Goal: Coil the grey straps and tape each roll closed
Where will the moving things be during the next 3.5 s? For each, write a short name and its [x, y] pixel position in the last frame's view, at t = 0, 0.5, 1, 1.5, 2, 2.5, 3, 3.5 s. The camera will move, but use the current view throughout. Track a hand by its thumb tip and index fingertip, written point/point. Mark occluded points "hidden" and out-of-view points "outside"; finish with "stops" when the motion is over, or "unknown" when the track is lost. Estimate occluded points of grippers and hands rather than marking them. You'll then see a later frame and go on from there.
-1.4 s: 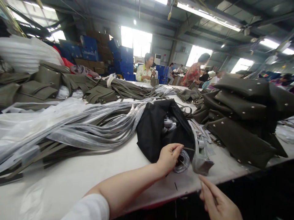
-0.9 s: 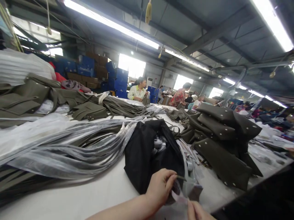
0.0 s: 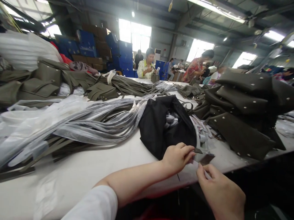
grey strap in translucent sleeve: [193, 153] [189, 177] [197, 182] [199, 177] [200, 182] [193, 174] [192, 167] [191, 163]
white paper strip: [200, 164] [204, 165] [210, 166] [204, 170] [203, 173] [200, 166] [198, 161] [197, 160]
left hand: [196, 154]/[195, 149] [203, 164]/[200, 167] [208, 172]/[207, 172] [208, 179]/[202, 166] [209, 184]/[201, 168] [206, 164]/[201, 163] [205, 164]/[198, 160] [202, 161]/[197, 157]
right hand: [200, 166]/[204, 174] [201, 161]/[201, 162] [202, 164]/[197, 161] [207, 171]/[201, 165] [205, 172]/[201, 169] [213, 171]/[204, 159] [208, 148]/[206, 152] [219, 165]/[217, 168]

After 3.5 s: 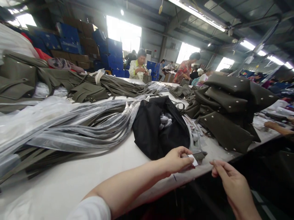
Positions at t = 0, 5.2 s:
left hand: [197, 161]/[192, 157] [194, 144]/[198, 140]

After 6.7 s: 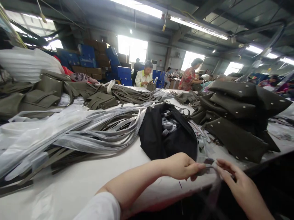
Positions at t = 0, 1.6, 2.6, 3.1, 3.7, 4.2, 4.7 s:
grey strap in translucent sleeve: [211, 170] [182, 158] [179, 151] [203, 171] [195, 186] [193, 188] [189, 171]
left hand: [206, 167]/[193, 182] [189, 139]/[188, 144] [173, 126]/[181, 132] [204, 166]/[187, 177] [207, 166]/[204, 166] [210, 180]/[205, 182] [193, 169]/[185, 170]
right hand: [220, 171]/[218, 167] [180, 200]/[171, 206] [181, 190]/[174, 186] [214, 176]/[210, 174] [194, 177]/[192, 178] [193, 185]/[190, 186] [228, 162]/[224, 162]

